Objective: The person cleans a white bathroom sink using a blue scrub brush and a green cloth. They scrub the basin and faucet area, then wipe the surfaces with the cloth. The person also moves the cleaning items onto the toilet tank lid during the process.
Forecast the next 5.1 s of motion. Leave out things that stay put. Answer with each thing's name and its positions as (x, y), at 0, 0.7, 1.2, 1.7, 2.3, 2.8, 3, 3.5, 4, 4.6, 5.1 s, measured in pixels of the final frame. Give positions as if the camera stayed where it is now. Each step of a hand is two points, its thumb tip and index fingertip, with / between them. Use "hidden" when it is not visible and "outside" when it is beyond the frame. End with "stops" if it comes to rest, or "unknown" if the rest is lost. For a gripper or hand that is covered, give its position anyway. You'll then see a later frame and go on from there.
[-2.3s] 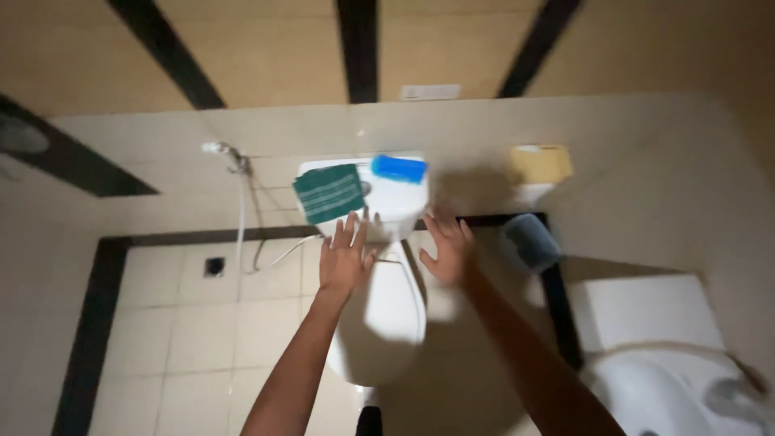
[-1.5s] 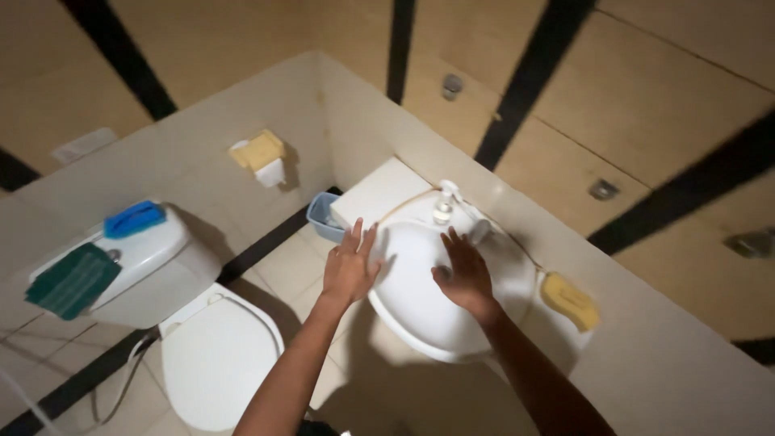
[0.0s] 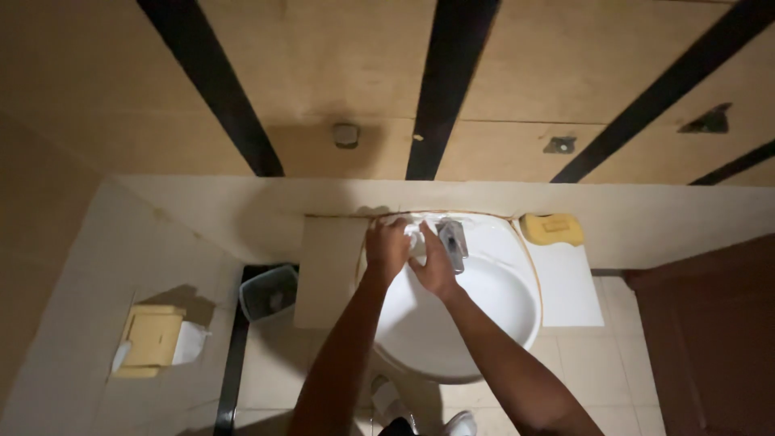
clear soap bottle with white pump: (414, 242) (443, 312) (506, 376) (504, 341) (496, 309) (520, 309) (522, 314) (550, 321) (561, 335) (567, 323) (585, 303)
left hand: (407, 239)/(406, 225) (447, 305)/(438, 291) (506, 358)/(498, 339) (498, 332)/(498, 312) (492, 290)/(490, 276) (512, 295)/(514, 283) (516, 302)/(520, 289) (541, 309)/(548, 296) (556, 318)/(559, 312) (560, 310)/(562, 299) (573, 292)/(573, 275)
right hand: (409, 259)/(422, 223) (430, 319)/(452, 278) (482, 369)/(499, 325) (486, 342)/(505, 306) (480, 301)/(491, 293) (503, 310)/(523, 293) (509, 319)/(522, 310) (529, 321)/(556, 302) (544, 340)/(565, 328) (550, 330)/(569, 314) (570, 313)/(581, 287)

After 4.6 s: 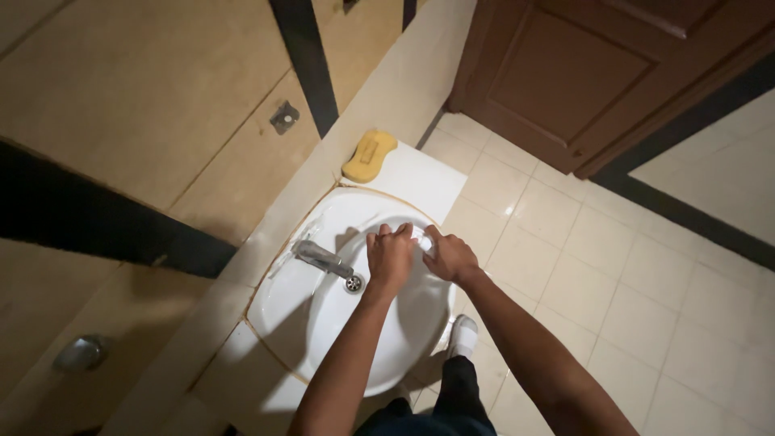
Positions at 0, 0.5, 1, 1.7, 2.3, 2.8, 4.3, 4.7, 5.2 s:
clear soap bottle with white pump: (426, 248) (423, 221) (418, 216) (426, 232) (464, 272) (475, 324) (402, 425) (365, 403) (342, 337)
left hand: (416, 240)/(411, 231) (412, 216)/(401, 204) (406, 212)/(399, 211) (416, 229)/(408, 227) (454, 277)/(444, 266) (467, 332)/(456, 320) outside (355, 432)/(341, 424) (335, 358)/(320, 356)
right hand: (426, 258)/(427, 231) (426, 231)/(416, 203) (407, 221)/(404, 196) (426, 243)/(418, 216) (471, 280)/(451, 254) (482, 328)/(467, 312) (411, 425)/(389, 415) (377, 401)/(341, 390) (350, 338)/(324, 320)

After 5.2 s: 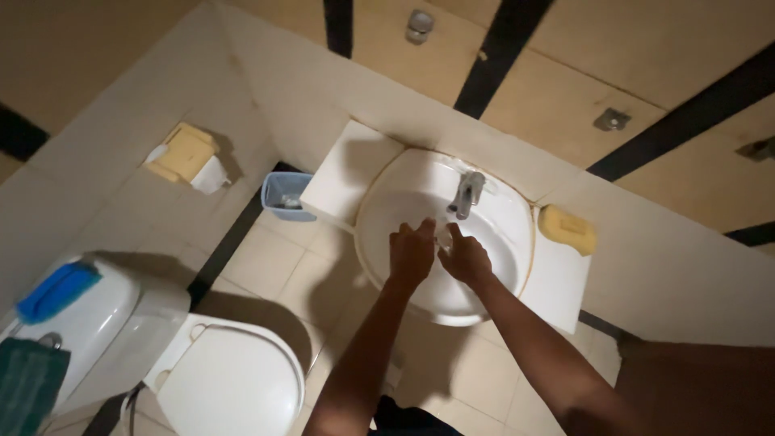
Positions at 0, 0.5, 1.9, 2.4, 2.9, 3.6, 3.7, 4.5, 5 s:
clear soap bottle with white pump: (444, 241) (482, 248) (575, 311) (512, 232) (316, 229) (90, 370) (83, 380) (47, 368) (66, 319)
left hand: (432, 238)/(431, 225) (475, 246)/(475, 226) (565, 307)/(575, 284) (504, 229)/(503, 208) (305, 228)/(289, 214) (54, 389)/(23, 374) (38, 403)/(4, 391) (23, 377)/(5, 360) (60, 335)/(21, 321)
right hand: (441, 250)/(450, 225) (471, 253)/(486, 232) (566, 317)/(590, 297) (500, 237)/(526, 211) (314, 239)/(327, 195) (86, 389)/(67, 344) (88, 393)/(77, 335) (31, 359)/(5, 356) (54, 310)/(31, 309)

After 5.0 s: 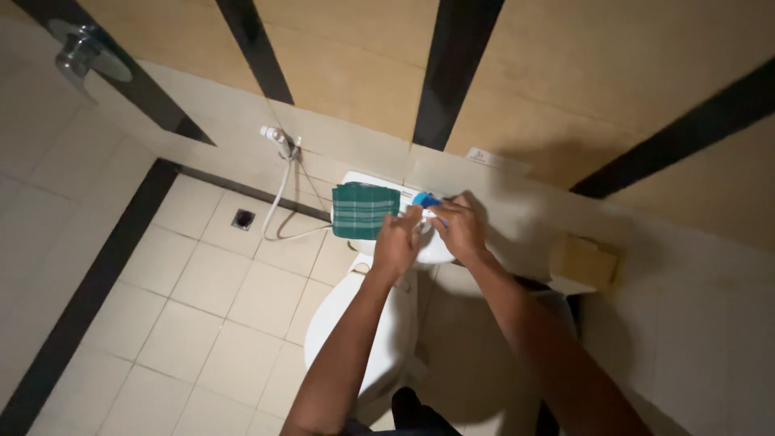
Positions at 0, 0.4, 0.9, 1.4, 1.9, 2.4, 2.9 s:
clear soap bottle with white pump: (425, 230) (423, 230) (424, 224) (407, 212) stops
left hand: (414, 234)/(420, 207) (407, 245)/(418, 209) (419, 247)/(419, 205) (389, 262)/(377, 220) (368, 276)/(351, 236) (348, 309)/(336, 265) (363, 374)/(360, 323)
right hand: (431, 221)/(429, 208) (428, 220)/(427, 209) (432, 225)/(431, 193) (429, 246)/(436, 208) (433, 270)/(441, 229) (417, 308)/(435, 272) (433, 394)/(462, 361)

